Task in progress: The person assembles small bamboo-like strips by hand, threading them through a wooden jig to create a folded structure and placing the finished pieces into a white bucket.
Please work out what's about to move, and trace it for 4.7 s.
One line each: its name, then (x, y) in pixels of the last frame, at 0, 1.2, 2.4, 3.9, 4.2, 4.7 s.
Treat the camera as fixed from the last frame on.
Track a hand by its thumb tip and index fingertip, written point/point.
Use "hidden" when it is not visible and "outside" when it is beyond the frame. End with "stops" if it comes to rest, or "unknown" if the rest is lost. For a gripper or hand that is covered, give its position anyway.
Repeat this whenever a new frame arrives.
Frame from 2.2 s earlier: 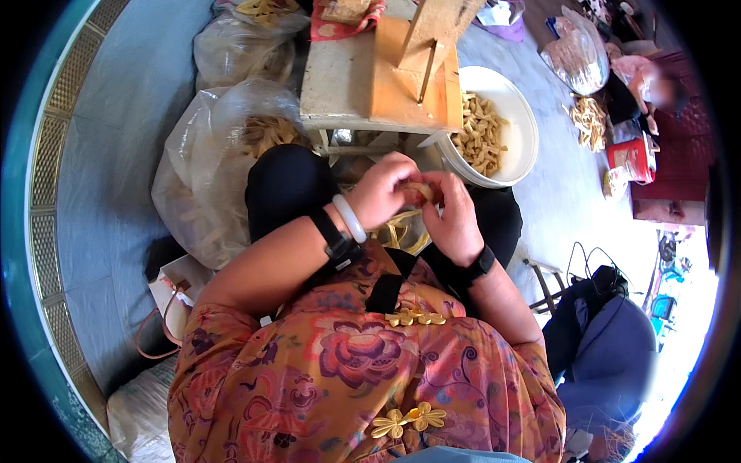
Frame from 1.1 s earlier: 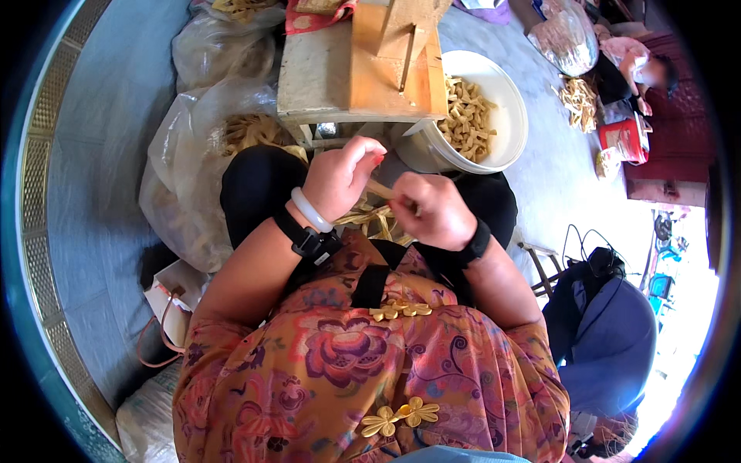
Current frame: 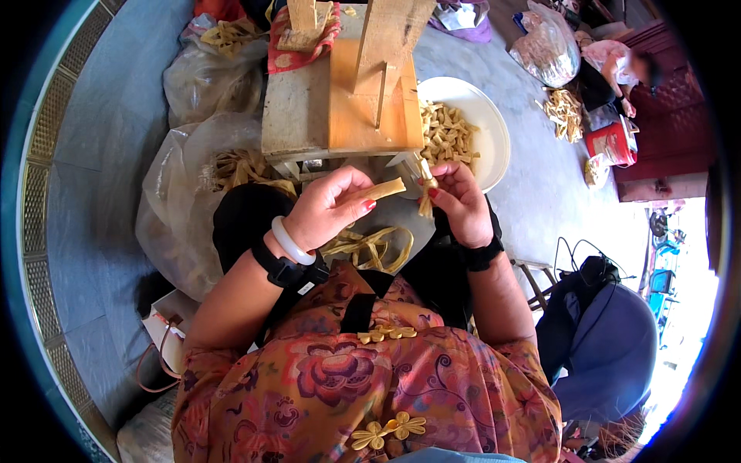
long pale yellow strip: (380, 191) (400, 203) (385, 204) (363, 135) (386, 224) (387, 255)
left hand: (373, 205)/(372, 193) (378, 223)/(401, 206) (381, 208)/(384, 203) (360, 147)/(348, 153) (376, 226)/(374, 227) (382, 245)/(392, 237)
right hand: (433, 189)/(434, 169) (388, 241)/(386, 232) (391, 223)/(394, 214) (434, 136)/(438, 116) (413, 231)/(407, 223) (397, 241)/(396, 234)

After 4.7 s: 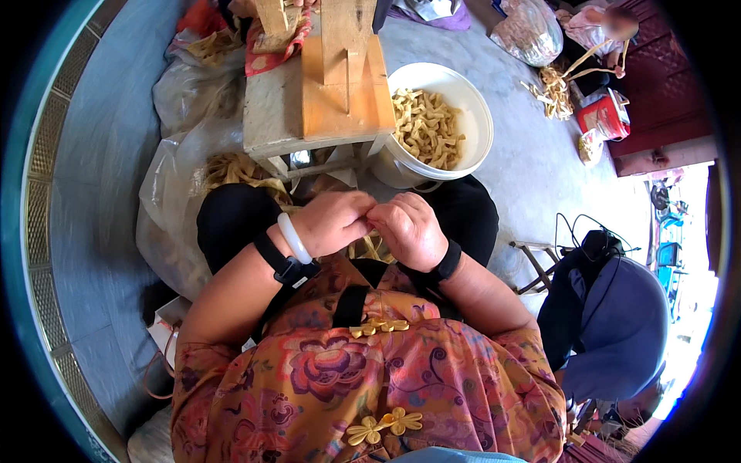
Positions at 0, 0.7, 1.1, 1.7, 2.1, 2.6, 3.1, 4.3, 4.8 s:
long pale yellow strip: (370, 235) (364, 189) (358, 189) (353, 200) (353, 193) (343, 94) (356, 227) (376, 214) (378, 202)
left hand: (365, 227)/(374, 218) (358, 190)/(361, 172) (359, 193)/(366, 186) (346, 163)/(344, 165) (341, 165)/(340, 164) (326, 90)/(317, 95) (371, 205)/(370, 201) (370, 205)/(380, 194) (375, 210)/(385, 197)
right hand: (379, 221)/(375, 212) (373, 201)/(369, 175) (378, 199)/(374, 189) (379, 214)/(388, 226) (383, 207)/(389, 201) (370, 99)/(372, 93) (379, 209)/(376, 197) (388, 187)/(382, 188) (396, 203)/(396, 189)

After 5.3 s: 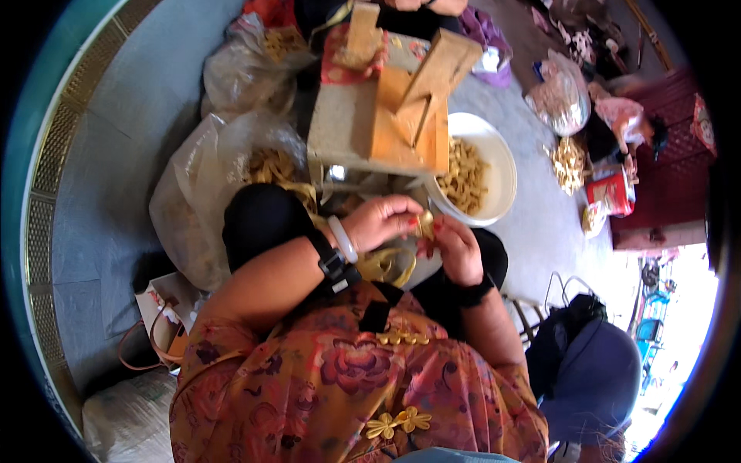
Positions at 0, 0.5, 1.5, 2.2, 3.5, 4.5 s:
long pale yellow strip: (423, 222) (405, 240) (397, 146) (417, 228) (401, 204) (415, 241)
left hand: (417, 222)/(423, 218) (404, 212)/(408, 208) (384, 143)/(382, 144) (403, 238)/(403, 228) (386, 208)/(406, 196) (398, 238)/(425, 210)
right hand: (436, 229)/(429, 236) (422, 246)/(431, 237) (456, 149)/(460, 138) (449, 231)/(451, 228) (399, 266)/(393, 254) (432, 255)/(437, 251)

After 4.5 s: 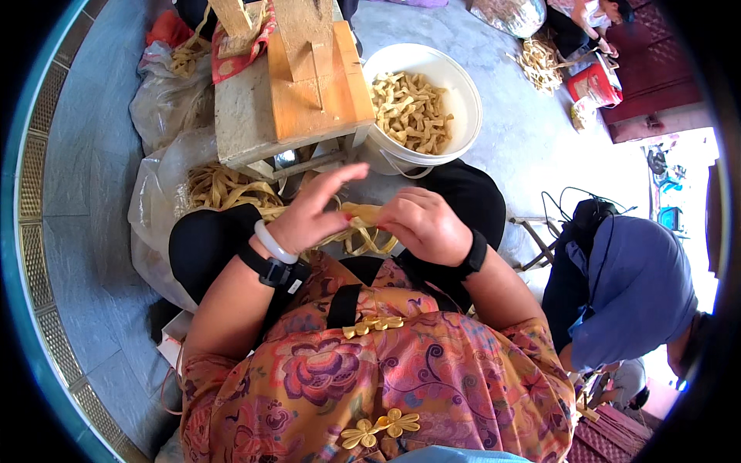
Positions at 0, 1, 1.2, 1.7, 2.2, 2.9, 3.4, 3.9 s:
long pale yellow strip: (362, 214) (359, 189) (333, 195) (364, 219) (375, 211) (348, 187) (349, 188) (345, 217)
left hand: (346, 215)/(366, 173) (330, 192)/(326, 207) (312, 183)/(327, 179) (360, 207)/(361, 200) (365, 209)/(371, 195) (348, 198)/(351, 188) (338, 192)/(348, 188) (334, 194)/(343, 178)
right hand: (387, 224)/(388, 220) (405, 171)/(395, 164) (356, 245)/(339, 234) (366, 203)/(369, 197) (376, 184)/(372, 185) (367, 199)/(368, 189) (357, 198)/(372, 206) (366, 219)/(363, 198)

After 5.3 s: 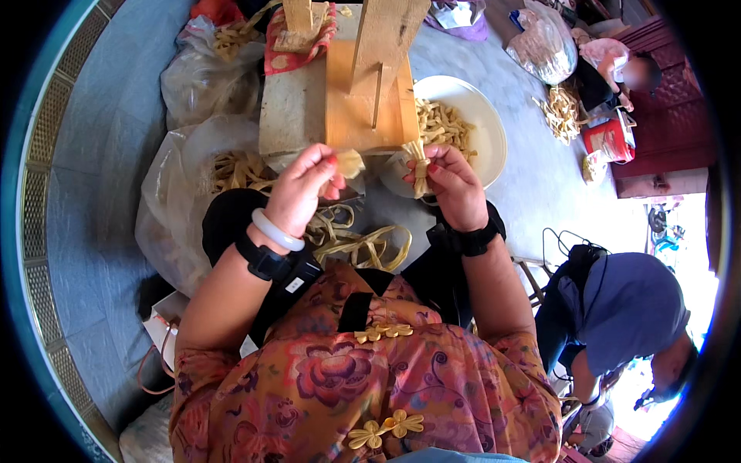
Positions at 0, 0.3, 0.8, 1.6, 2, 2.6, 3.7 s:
long pale yellow strip: (348, 163) (347, 202) (334, 174) (370, 223) hidden hidden hidden
small knotted yellow strip: (419, 167) (403, 227) hidden hidden hidden hidden hidden
small knotted yellow strip: hidden hidden hidden (444, 138) (416, 200) (392, 249) (406, 144)
left hand: (332, 160)/(341, 161) (337, 203)/(341, 198) (328, 179)/(330, 176) (368, 190)/(374, 185) (401, 211)/(412, 206) (389, 245)/(378, 259) (380, 140)/(383, 135)
right hand: (432, 167)/(426, 152) (409, 231)/(410, 221) (481, 152)/(474, 143) (435, 147)/(436, 143) (417, 202)/(419, 193) (397, 255)/(407, 244) (403, 147)/(405, 138)

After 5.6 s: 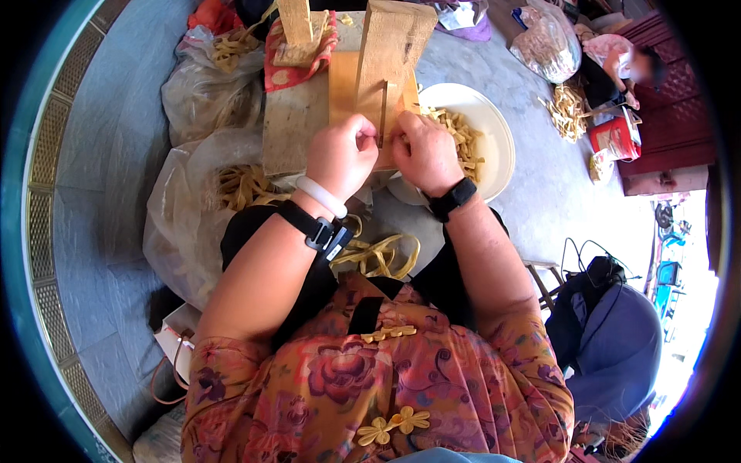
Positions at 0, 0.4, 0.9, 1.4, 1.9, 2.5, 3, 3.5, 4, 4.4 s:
long pale yellow strip: hidden hidden (271, 207) (311, 221) (302, 244) (339, 262) (340, 265) (344, 268) (363, 255) (378, 289)
left hand: (368, 138)/(371, 134) (344, 202)/(345, 199) (326, 216)/(324, 219) (288, 194)/(289, 201) (357, 272)/(361, 259) (326, 231)/(347, 248) (356, 267)/(368, 266) (317, 248)/(357, 223) (360, 246)/(367, 243) (381, 253)/(387, 256)
right hand: (403, 137)/(402, 130) (458, 173)/(454, 169) (360, 206)/(354, 186) (392, 202)/(387, 196) (336, 248)/(322, 258) (365, 251)/(367, 257) (356, 285)/(333, 244) (356, 290)/(359, 303) (372, 261)/(366, 235) (399, 267)/(393, 259)

